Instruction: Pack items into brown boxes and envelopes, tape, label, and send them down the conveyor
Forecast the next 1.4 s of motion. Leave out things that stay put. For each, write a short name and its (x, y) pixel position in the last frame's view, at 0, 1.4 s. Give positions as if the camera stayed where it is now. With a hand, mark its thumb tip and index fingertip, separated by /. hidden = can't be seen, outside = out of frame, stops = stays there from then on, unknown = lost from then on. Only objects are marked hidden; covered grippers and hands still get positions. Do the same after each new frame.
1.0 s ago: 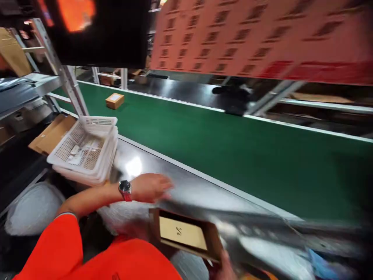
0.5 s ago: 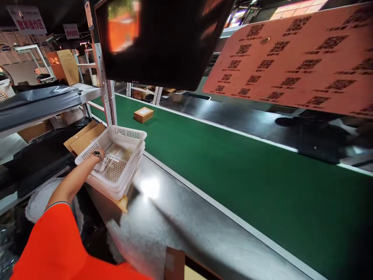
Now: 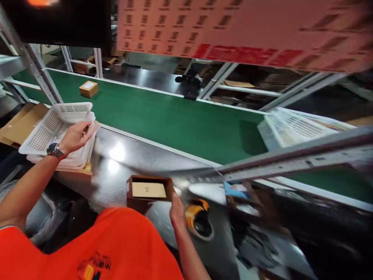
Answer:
left hand: (95, 134)/(95, 128) (146, 200)/(135, 180)
right hand: (175, 194)/(174, 187) (160, 192)/(160, 186)

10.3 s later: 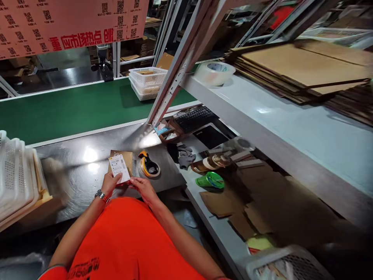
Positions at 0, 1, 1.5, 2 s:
small brown cardboard box: (121, 165) (121, 165) (121, 165) (127, 171)
white shipping label: (119, 168) (115, 156) (119, 162) (119, 163)
left hand: (124, 173)/(123, 173) (107, 152)/(107, 156) (123, 175)/(124, 173) (129, 168)/(125, 158)
right hand: (130, 179)/(128, 180) (194, 185)/(187, 186) unknown

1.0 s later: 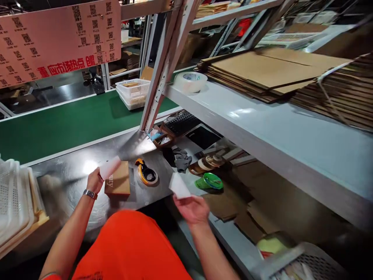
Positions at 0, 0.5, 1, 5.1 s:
small brown cardboard box: (118, 179) (118, 179) (122, 182) (75, 122)
white shipping label: (110, 167) (113, 173) (109, 176) (72, 119)
left hand: (101, 164)/(102, 168) (120, 186)/(122, 184) (127, 178)/(121, 168) outside

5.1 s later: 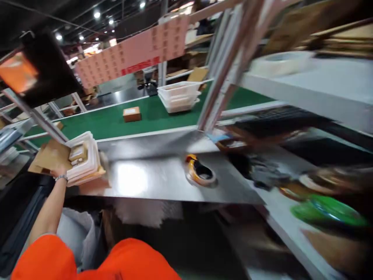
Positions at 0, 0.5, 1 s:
flat brown cardboard box blank: (54, 158) (58, 156) (105, 146)
left hand: (65, 160)/(61, 160) (55, 161)/(49, 163) (89, 154)/(90, 155)

